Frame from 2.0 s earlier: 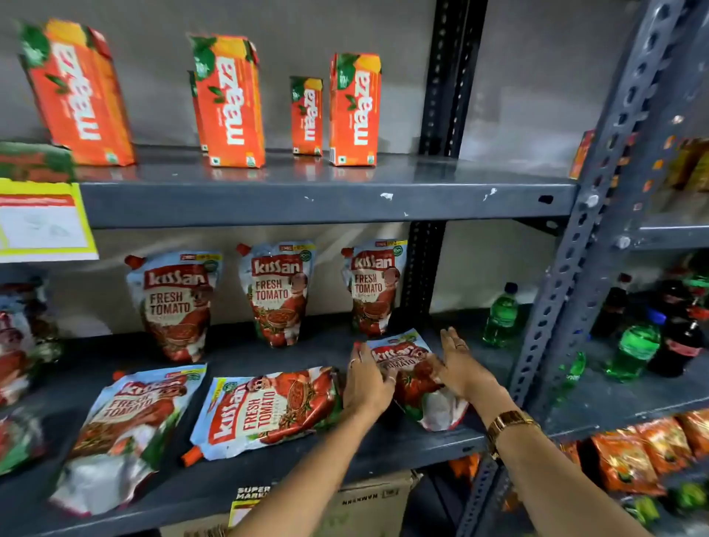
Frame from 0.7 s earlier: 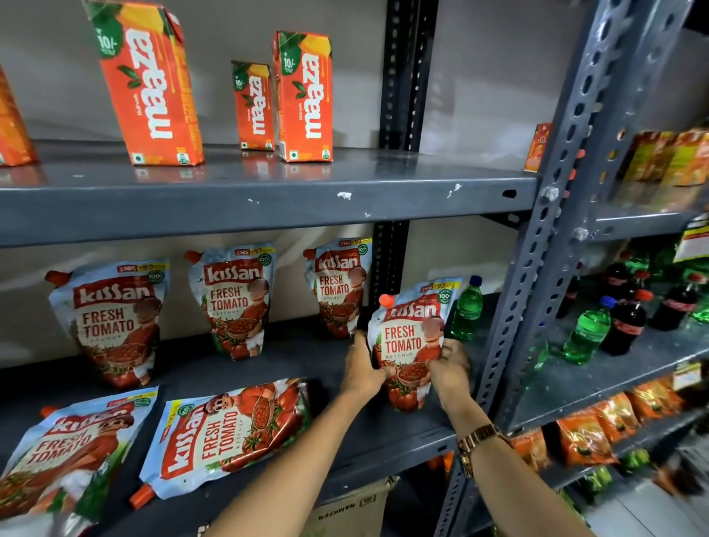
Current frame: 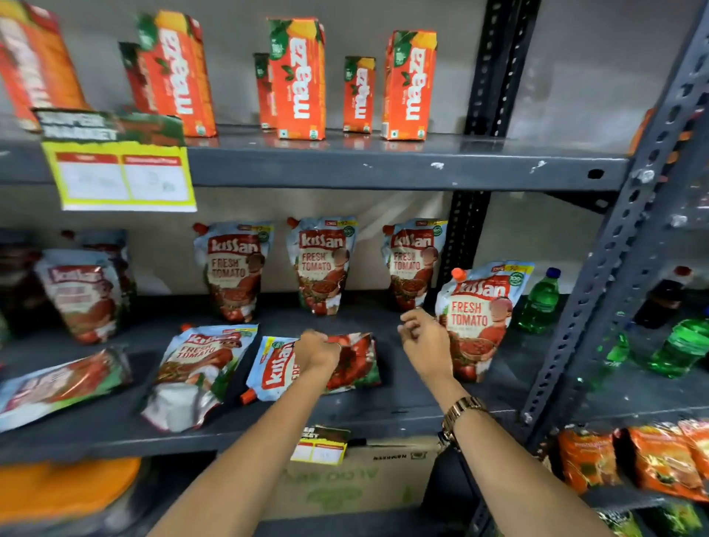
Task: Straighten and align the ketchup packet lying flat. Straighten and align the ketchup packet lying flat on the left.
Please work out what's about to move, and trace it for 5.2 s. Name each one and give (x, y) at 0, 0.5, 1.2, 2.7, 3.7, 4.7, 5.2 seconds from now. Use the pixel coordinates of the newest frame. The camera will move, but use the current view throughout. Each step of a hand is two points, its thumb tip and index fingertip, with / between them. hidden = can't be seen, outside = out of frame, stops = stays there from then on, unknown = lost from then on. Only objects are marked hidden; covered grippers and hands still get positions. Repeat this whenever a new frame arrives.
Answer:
large Kissan ketchup pouch: (316, 363) (313, 364) (332, 361) (382, 320) (374, 324) stops
large Kissan ketchup pouch: (197, 373) (197, 373) (197, 373) (197, 373) (203, 373) (254, 333) (266, 333)
left hand: (337, 343)/(326, 341) (329, 367)/(330, 402) (318, 358)/(314, 344) (268, 340)/(258, 325) (180, 371)/(167, 374) (222, 367)/(210, 346) (71, 388)/(61, 379)
right hand: (405, 329)/(403, 321) (348, 337)/(358, 328) (358, 368)/(359, 364) (378, 357)/(384, 335) (224, 351)/(234, 361) (268, 350)/(286, 329) (167, 336)/(168, 321)

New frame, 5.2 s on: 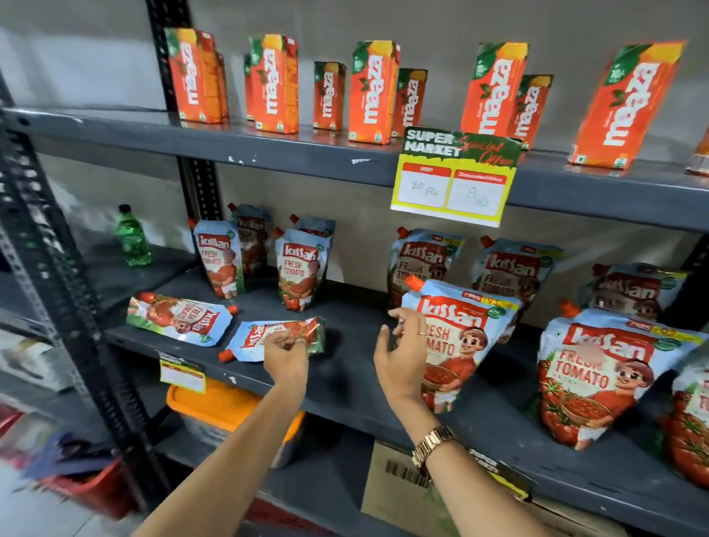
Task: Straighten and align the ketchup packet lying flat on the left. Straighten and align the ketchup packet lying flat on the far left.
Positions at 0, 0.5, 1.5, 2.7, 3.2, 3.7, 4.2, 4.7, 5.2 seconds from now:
small Kissan ketchup pouch: (271, 338) (271, 338) (270, 325) (318, 307) stops
small Kissan ketchup pouch: (179, 318) (179, 318) (179, 318) (179, 318) (185, 319) (211, 324) (211, 325) (211, 289) (212, 291)
left hand: (297, 344)/(290, 334) (275, 345)/(258, 360) (262, 336)/(253, 326) (180, 303)/(181, 288) (158, 302)/(147, 289) (176, 316)/(172, 329) (178, 321)/(171, 331) (204, 327)/(193, 317) (202, 332)/(188, 315)
right hand: (386, 325)/(388, 312) (316, 313)/(321, 302) (285, 341)/(285, 335) (250, 326)/(252, 312) (187, 365)/(192, 350) (249, 318)/(252, 311) (260, 308)/(253, 307) (234, 248)/(226, 241) (231, 268)/(246, 258)

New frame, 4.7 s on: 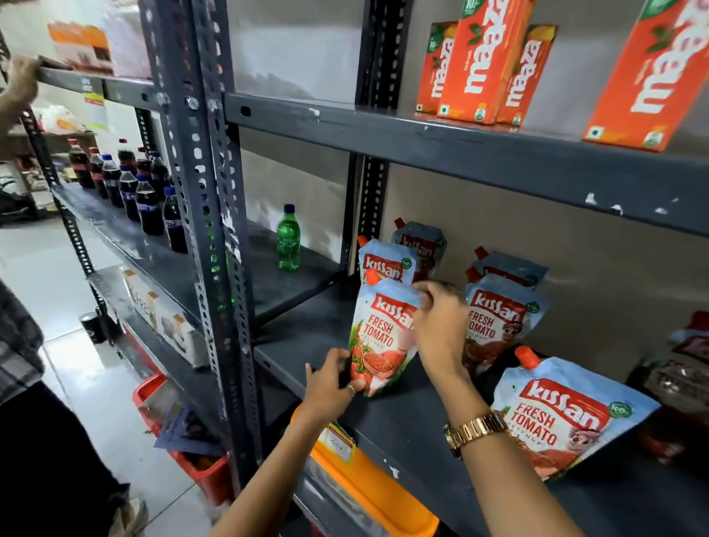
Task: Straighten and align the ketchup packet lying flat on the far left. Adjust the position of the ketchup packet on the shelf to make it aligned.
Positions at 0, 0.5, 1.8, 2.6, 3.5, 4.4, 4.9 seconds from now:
small Kissan ketchup pouch: (559, 419) (559, 419) (559, 419) (559, 419) (449, 377) (440, 375) (440, 375)
small Kissan ketchup pouch: (383, 334) (385, 338) (336, 317) stops
left hand: (364, 380)/(353, 362) (361, 384)/(344, 354) (314, 354)/(316, 346) (451, 424)/(443, 411) (421, 422)/(405, 369) (538, 471)/(527, 454) outside/(686, 536)
right hand: (429, 293)/(418, 281) (424, 322)/(439, 308) (359, 367)/(367, 346) (543, 471)/(561, 456) (446, 456)/(462, 406) outside outside

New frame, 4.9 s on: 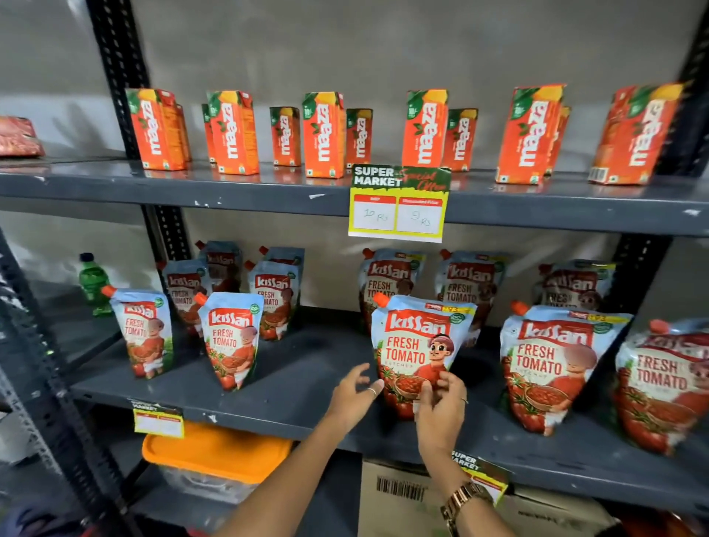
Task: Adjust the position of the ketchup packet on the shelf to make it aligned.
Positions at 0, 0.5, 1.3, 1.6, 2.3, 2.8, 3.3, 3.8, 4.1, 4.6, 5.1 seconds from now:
large Kissan ketchup pouch: (549, 367) (549, 367) (549, 367) (549, 367) (548, 365) (536, 370) (513, 375) stops
large Kissan ketchup pouch: (414, 352) (402, 352) (383, 354) (384, 351) (379, 354) stops
left hand: (382, 380)/(367, 363) (378, 376)/(377, 374) (373, 394)/(344, 379) (412, 404)/(391, 391) (526, 397)/(499, 373) (499, 406)/(491, 391) (485, 417)/(470, 399) (530, 414)/(538, 417) (583, 428)/(570, 407) (628, 419)/(601, 397) (629, 424)/(609, 399)
right hand: (428, 383)/(438, 375) (411, 380)/(422, 380) (475, 393)/(478, 382) (535, 411)/(534, 400) (553, 398)/(563, 395) (545, 402)/(546, 400) (523, 421)/(528, 403) (614, 439)/(614, 427) (673, 453)/(681, 450) (682, 430)/(705, 436) (673, 420)/(685, 417)

